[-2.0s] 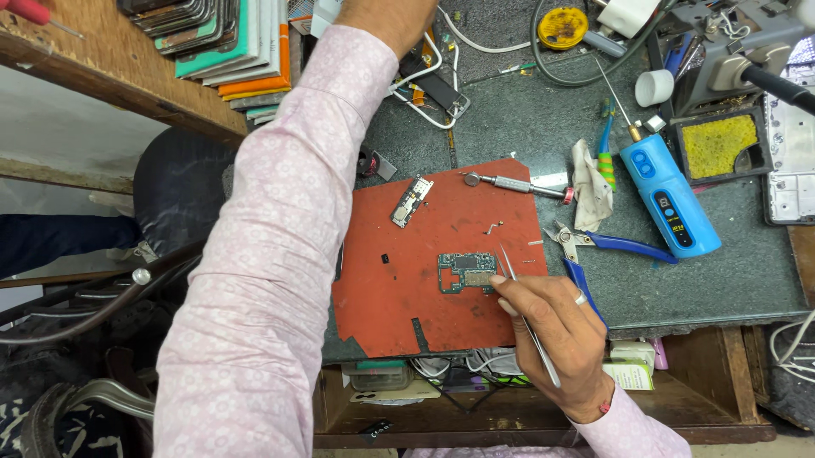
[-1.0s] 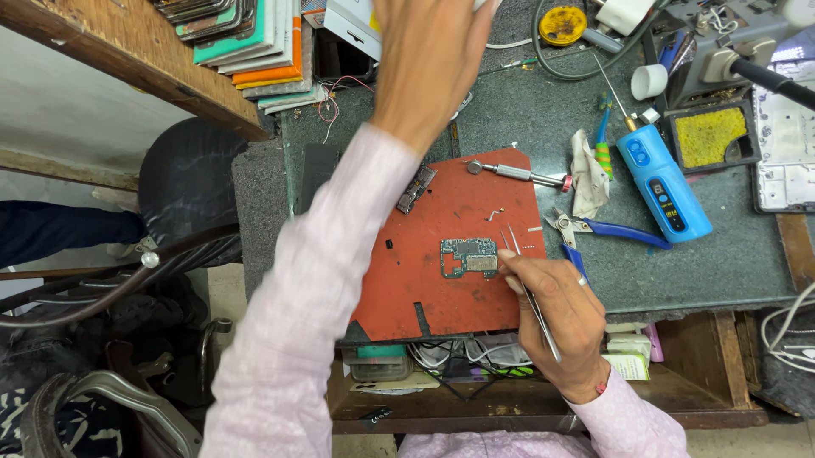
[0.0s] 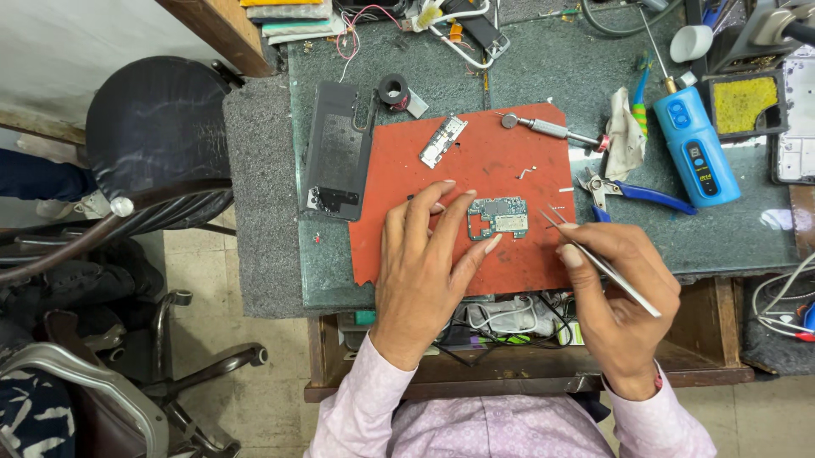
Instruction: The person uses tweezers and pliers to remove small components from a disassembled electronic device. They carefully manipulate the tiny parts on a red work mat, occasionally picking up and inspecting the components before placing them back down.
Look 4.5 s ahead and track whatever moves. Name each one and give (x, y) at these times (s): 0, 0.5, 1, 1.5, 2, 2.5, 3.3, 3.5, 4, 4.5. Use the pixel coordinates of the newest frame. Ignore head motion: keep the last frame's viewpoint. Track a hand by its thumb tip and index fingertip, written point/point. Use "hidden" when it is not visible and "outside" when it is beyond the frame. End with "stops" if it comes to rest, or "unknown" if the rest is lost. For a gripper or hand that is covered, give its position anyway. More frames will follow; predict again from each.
metal tweezers: (602, 263) (636, 192) (609, 121) stops
green phone motherboard: (498, 218) (494, 212) (486, 203) (490, 205) (493, 218) (492, 216) (494, 215) (493, 220) (494, 219) (495, 226)
crumpled white cloth: (624, 136) (624, 136) (624, 136) (624, 136) (624, 136) (624, 136) (624, 136) (624, 136) (624, 136) (635, 104)
left hand: (493, 245)/(467, 193) (494, 244)/(461, 204) (483, 235)/(452, 199) (472, 228)/(463, 199) (467, 223)/(465, 188) (473, 223)/(470, 188) (477, 229)/(471, 188) (468, 227)/(474, 189) (466, 226)/(473, 188) (487, 238)/(484, 193)
right hand: (573, 246)/(574, 230) (614, 177)/(614, 153) (630, 153)/(617, 134) (558, 217)/(552, 189) (634, 218)/(639, 202) (579, 193)/(586, 186) (684, 126)/(669, 119) (694, 129)/(687, 115) (646, 107)/(674, 112) (636, 116)/(671, 105)

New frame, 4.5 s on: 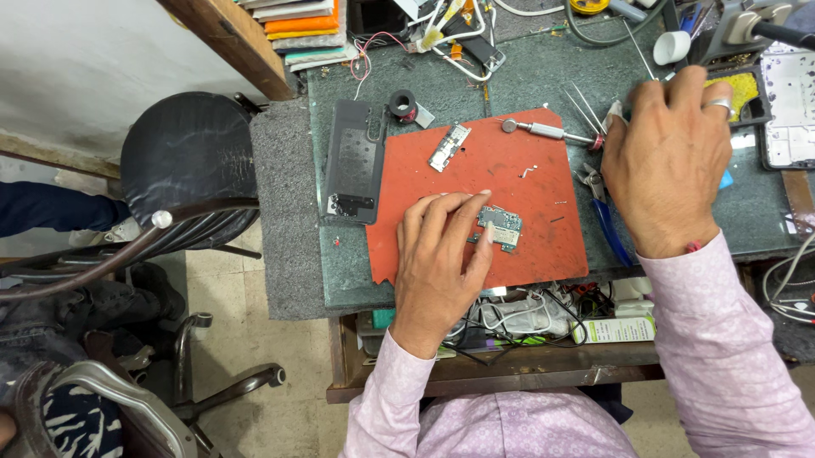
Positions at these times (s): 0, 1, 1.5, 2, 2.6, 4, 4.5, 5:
crumpled white cloth: (614, 114) (608, 123) (604, 125) (617, 132) (575, 177) (629, 188) stops
green and blue toothbrush: hidden (642, 94) (591, 98) (642, 147) (617, 199) (592, 136) (592, 136) hidden
small circuit board with metal shield: hidden hidden hidden hidden hidden (255, 310) (440, 227) (524, 95)
left hand: (489, 237)/(484, 194) (508, 254)/(487, 208) (508, 253)/(485, 208) (489, 256)/(478, 203) (486, 258)/(466, 213) (270, 305)/(249, 289) (438, 239)/(436, 214) (522, 113)/(521, 68)
right hand: (614, 122)/(644, 111) (630, 143)/(636, 130) (631, 141)/(614, 90) (639, 147)/(635, 122) (607, 182)/(607, 159) unknown

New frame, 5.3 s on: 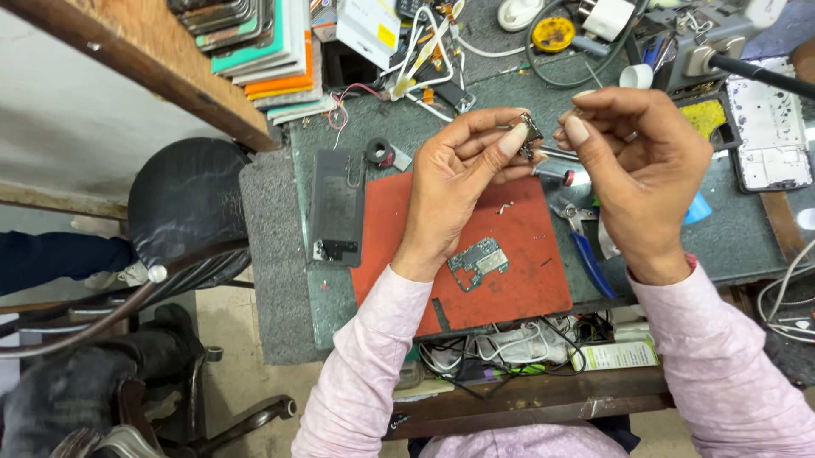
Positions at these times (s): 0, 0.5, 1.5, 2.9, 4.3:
small circuit board with metal shield: (528, 136) (535, 145) (536, 151) stops
left hand: (511, 140)/(520, 114) (512, 145)/(521, 128) (515, 151)/(524, 137) (517, 148)/(529, 141) (518, 143)/(532, 142)
right hand: (577, 127)/(590, 103) (579, 142)/(587, 131) (569, 142)/(588, 129) (576, 135)/(596, 127) (577, 140)/(596, 130)

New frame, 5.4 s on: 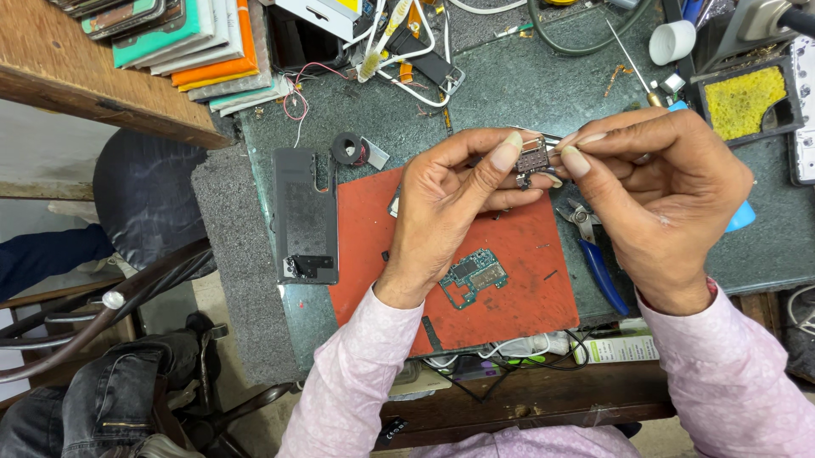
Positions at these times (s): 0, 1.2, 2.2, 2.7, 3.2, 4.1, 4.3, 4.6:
small circuit board with metal shield: (532, 159) (528, 156) (544, 155) (521, 152) (496, 147) (510, 174) (497, 164) (503, 170)
left hand: (507, 150)/(531, 138) (505, 150)/(522, 133) (543, 193)/(536, 120) (536, 180)/(503, 123) (519, 169)/(479, 132) (498, 150)/(493, 143) (482, 142)/(479, 121) (484, 145)/(495, 122)
right hand: (578, 153)/(601, 140) (567, 158)/(587, 144) (568, 152)/(564, 142) (564, 157)/(559, 136) (530, 180)/(538, 153) (541, 168)/(547, 152) (529, 179)/(529, 157) (531, 170)/(534, 155)

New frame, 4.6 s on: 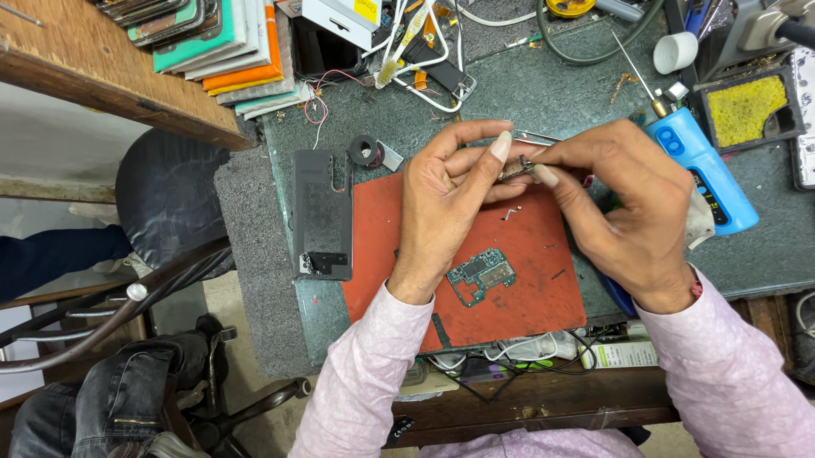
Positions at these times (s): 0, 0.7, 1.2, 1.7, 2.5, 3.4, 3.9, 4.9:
small circuit board with metal shield: (516, 169) (533, 159) (531, 160) (532, 159) (524, 152) (547, 157) (529, 142) (532, 147)
left hand: (498, 146)/(508, 126) (506, 149)/(519, 118) (506, 147)/(521, 119) (505, 145)/(522, 117) (500, 148)/(514, 109) (535, 186)/(539, 135) (520, 171)/(521, 130) (526, 175)/(526, 127)
right hand: (543, 167)/(546, 153) (559, 159)/(567, 149) (557, 160)/(567, 148) (555, 158)/(567, 149) (554, 157)/(566, 146) (582, 148)/(588, 126) (572, 158)/(580, 137) (576, 149)/(588, 134)

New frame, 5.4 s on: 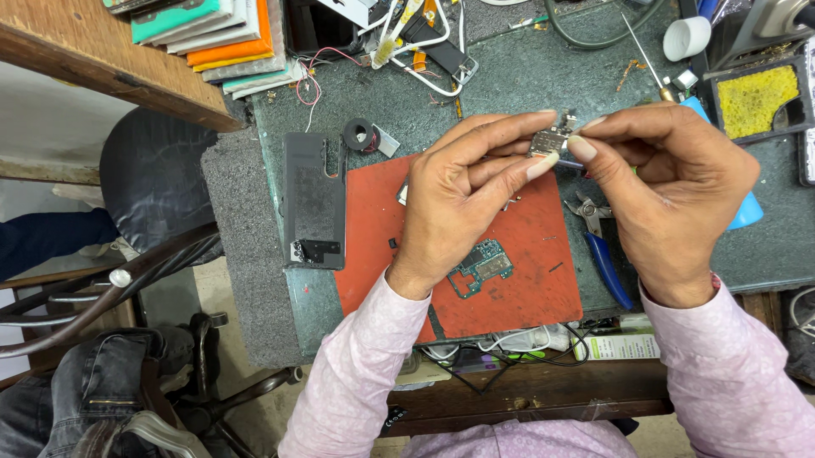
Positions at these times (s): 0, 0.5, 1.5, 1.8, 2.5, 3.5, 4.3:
small circuit board with metal shield: (551, 139) (558, 141) (565, 146) (567, 147) (557, 141) stops
left hand: (537, 169)/(543, 126) (543, 174)/(547, 131) (552, 179)/(555, 133) (551, 177)/(558, 135) (543, 172)/(547, 131) stops

